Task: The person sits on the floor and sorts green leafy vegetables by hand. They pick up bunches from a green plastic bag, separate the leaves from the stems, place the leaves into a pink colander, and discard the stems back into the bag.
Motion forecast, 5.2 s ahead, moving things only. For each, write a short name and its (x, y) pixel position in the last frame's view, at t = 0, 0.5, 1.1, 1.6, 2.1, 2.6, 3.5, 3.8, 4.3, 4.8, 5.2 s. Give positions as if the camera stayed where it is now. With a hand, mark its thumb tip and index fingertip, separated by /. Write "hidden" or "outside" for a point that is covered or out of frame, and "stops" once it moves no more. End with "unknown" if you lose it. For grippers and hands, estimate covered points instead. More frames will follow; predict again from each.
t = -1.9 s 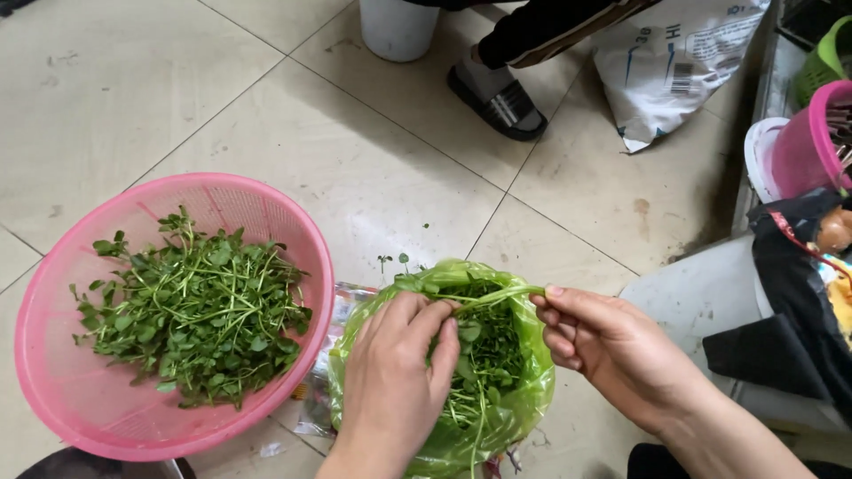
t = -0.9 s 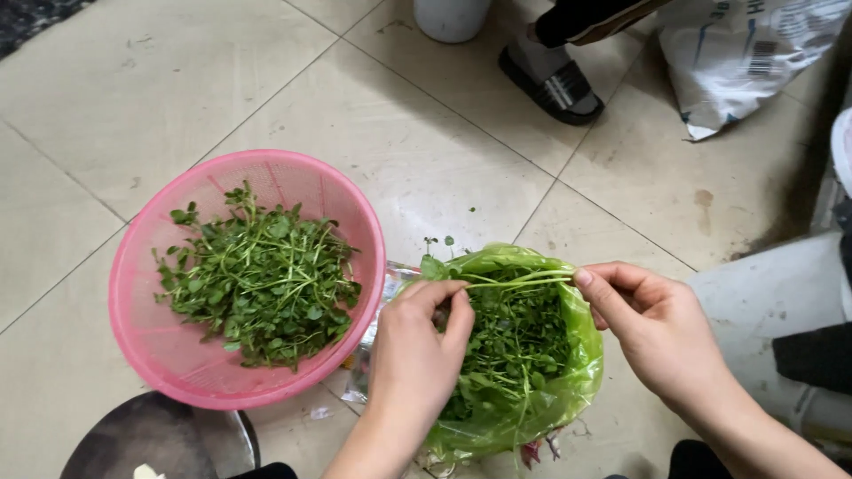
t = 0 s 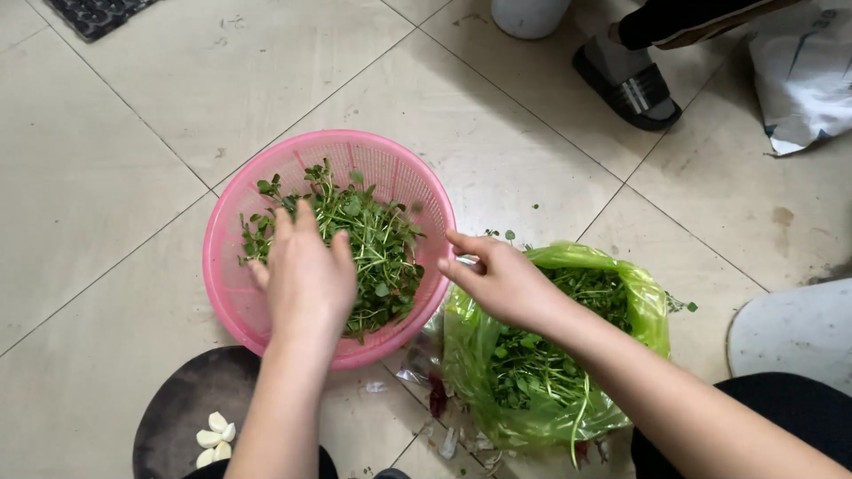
long-stemmed green sprig: (582, 406) (578, 401) (621, 402) (684, 320) (678, 303) (656, 290) (652, 281) (631, 323) (588, 308) hidden hidden
left hand: (336, 236)/(301, 209) (504, 299)/(490, 268) (540, 306)/(546, 320) (612, 322)/(621, 313) (631, 334)/(636, 299) (609, 313)/(604, 300) (554, 263)/(558, 252) (613, 300)/(618, 295) (581, 312)/(588, 298) (377, 230)/(382, 217) (440, 284)/(438, 247)
right hand: (441, 265)/(442, 237) (572, 414)/(589, 424) (638, 415)/(640, 416) (759, 291)/(733, 312) (745, 278)/(714, 295) (736, 272)/(705, 290) (729, 271)/(707, 290) (660, 319)/(642, 319) (586, 308)/(578, 331) (534, 309)/(541, 311) (555, 345)/(556, 342)

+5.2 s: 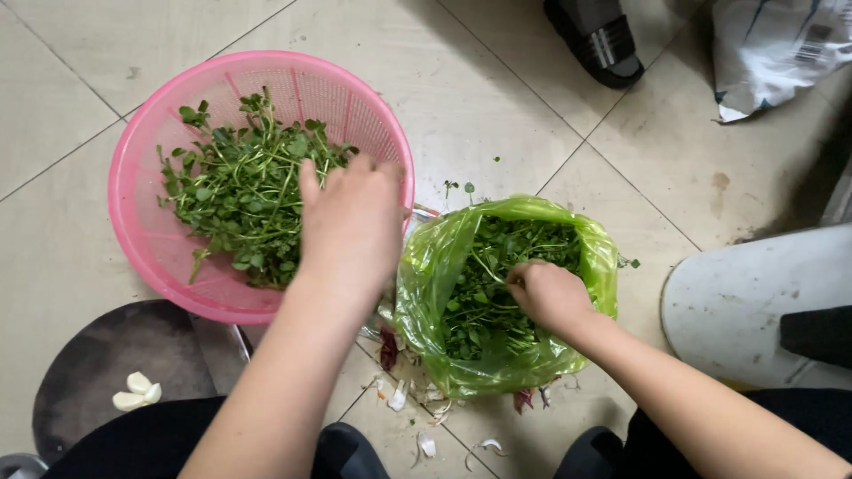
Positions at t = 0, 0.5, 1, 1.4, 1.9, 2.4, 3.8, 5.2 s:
thin pale-stemmed sprig: (490, 271) (557, 245) (512, 220) hidden hidden hidden hidden hidden
left hand: (399, 219)/(397, 179) (523, 240)/(521, 237) (513, 224)/(512, 224) (385, 189)/(369, 177) (345, 176)/(321, 184) (301, 137)/(299, 158) (476, 226)/(458, 217) (378, 111)/(375, 60)
right hand: (511, 290)/(512, 288) (605, 267)/(594, 261) (608, 280)/(596, 253) (557, 350)/(563, 322) (371, 340)/(360, 324) (344, 345)/(345, 314) (504, 320)/(497, 306) (432, 204)/(432, 158)

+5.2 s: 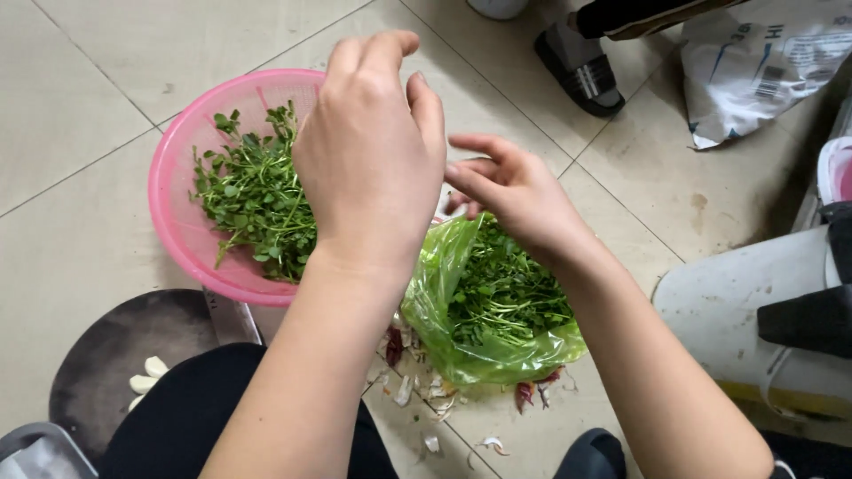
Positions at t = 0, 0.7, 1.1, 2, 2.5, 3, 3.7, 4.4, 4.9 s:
small green sprig: hidden hidden hidden (493, 314) (523, 288) (529, 244) hidden hidden hidden
branched thick-stemmed sprig: hidden hidden hidden hidden hidden hidden hidden (528, 285) (612, 256)
left hand: (413, 80)/(412, 42) (457, 150)/(455, 129) (456, 167)/(451, 144) (466, 184)/(451, 180) (455, 199)/(450, 190) (482, 238)/(488, 241) (427, 223)/(406, 209) (493, 236)/(493, 235) (553, 286)/(574, 269)
right hand: (447, 172)/(445, 141) (502, 331)/(501, 320) (503, 313)/(502, 316) (482, 321)/(483, 316) (520, 287)/(524, 288) (537, 250)/(532, 245) (474, 313)/(487, 306) (529, 281)/(530, 291) (614, 221)/(604, 238)

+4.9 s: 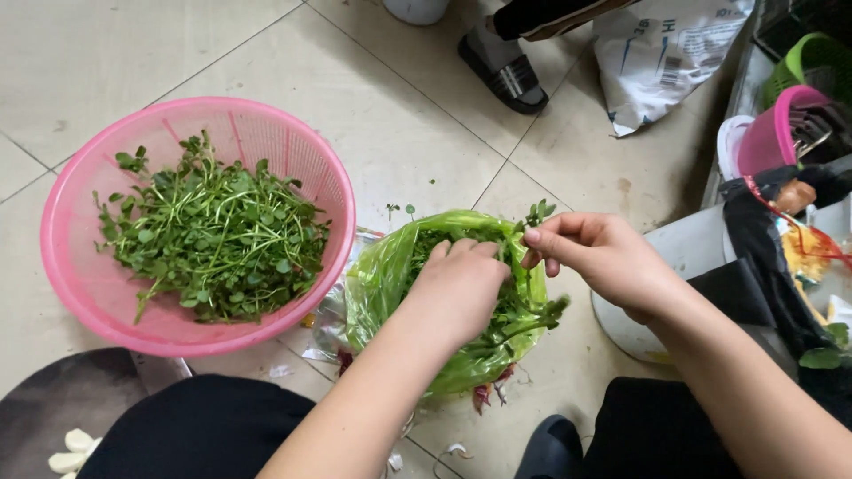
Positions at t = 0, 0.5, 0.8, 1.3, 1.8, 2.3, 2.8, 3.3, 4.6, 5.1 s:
branched thick-stemmed sprig: (530, 266) (524, 230) (515, 228) (526, 250) (516, 227) (460, 178) hidden hidden hidden hidden
slender forked green sprig: hidden hidden hidden hidden hidden hidden hidden hidden (470, 323) (489, 282)
left hand: (482, 299)/(500, 279) (501, 275)/(510, 264) (481, 267)/(480, 265) (497, 287)/(498, 270) (487, 251)/(487, 242) (357, 182)/(359, 174) (279, 178)/(251, 135) (401, 205)/(380, 170) (426, 245)/(409, 225) (432, 245)/(429, 240)
right hand: (527, 233)/(521, 249) (549, 178)/(523, 198) (563, 179)/(537, 185) (545, 214)/(537, 200) (562, 201)/(555, 202) (508, 185)/(506, 192) (384, 228)/(380, 185) (509, 313)/(510, 307) (477, 335)/(480, 334) (526, 291)/(524, 288)

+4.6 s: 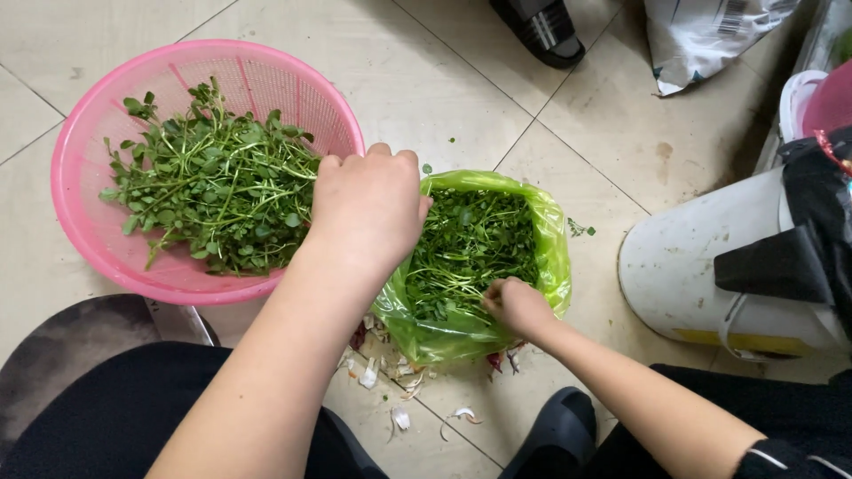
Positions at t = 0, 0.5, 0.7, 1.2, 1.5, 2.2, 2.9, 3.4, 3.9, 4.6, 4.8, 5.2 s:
slender forked green sprig: (477, 293) (491, 245) (533, 224) (538, 214) (551, 217) hidden hidden hidden hidden hidden hidden hidden
left hand: (420, 200)/(402, 178) (427, 202)/(425, 195) (476, 199)/(472, 211) (483, 206)/(479, 224) (454, 155)/(451, 158) (218, 137)/(186, 92) (346, 171)/(334, 128) (360, 203)/(346, 159) (369, 217)/(353, 192) (350, 205)/(353, 193) (344, 207)/(352, 196) (345, 112)/(345, 59)
right hand: (483, 305)/(487, 304) (532, 257)/(531, 253) (583, 246)/(579, 249) (581, 232)/(575, 240) (577, 234)/(572, 240) (323, 214)/(337, 159) (482, 295)/(482, 295) (478, 304)/(481, 301) (458, 301)/(458, 278) (486, 256)/(493, 262) (474, 244)/(487, 247) (422, 212)/(433, 144)

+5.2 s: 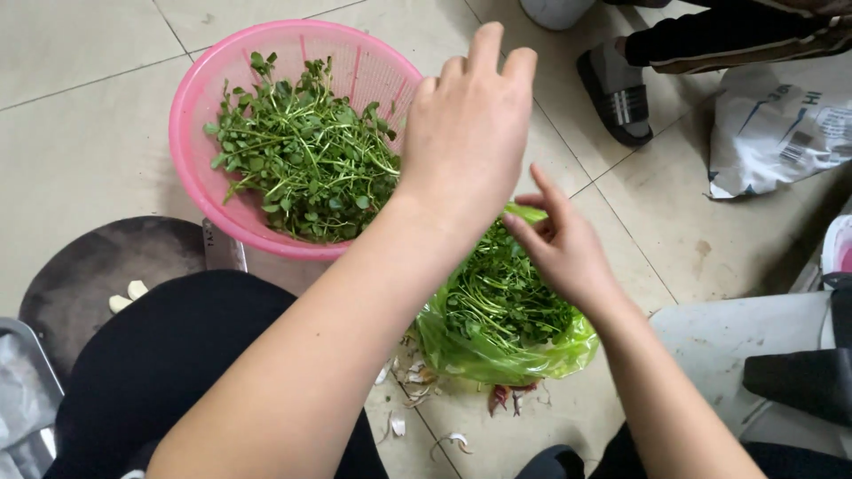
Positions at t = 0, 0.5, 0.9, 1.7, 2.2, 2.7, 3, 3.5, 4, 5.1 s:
thin pale-stemmed sprig: hidden hidden hidden (573, 245) (574, 224) (575, 203) (534, 174) (467, 128) hidden hidden
forked leafy green sprig: hidden hidden hidden hidden hidden hidden hidden hidden (508, 329) (642, 242)
left hand: (494, 111)/(515, 67) (478, 167)/(497, 163) (489, 181)/(505, 184) (490, 202)/(503, 211) (520, 211)/(512, 220) (540, 192)/(536, 197) (551, 179)/(542, 186) (412, 142)/(454, 125) (481, 205)/(468, 180) (576, 219)/(603, 213)
right hand: (508, 222)/(533, 166) (502, 315)/(504, 308) (498, 316)/(504, 302) (593, 255)/(589, 251) (618, 240)/(612, 246) (619, 224)/(610, 230) (581, 239)/(576, 248) (560, 242)/(548, 232) (509, 337)/(511, 335) (713, 248)/(692, 257)

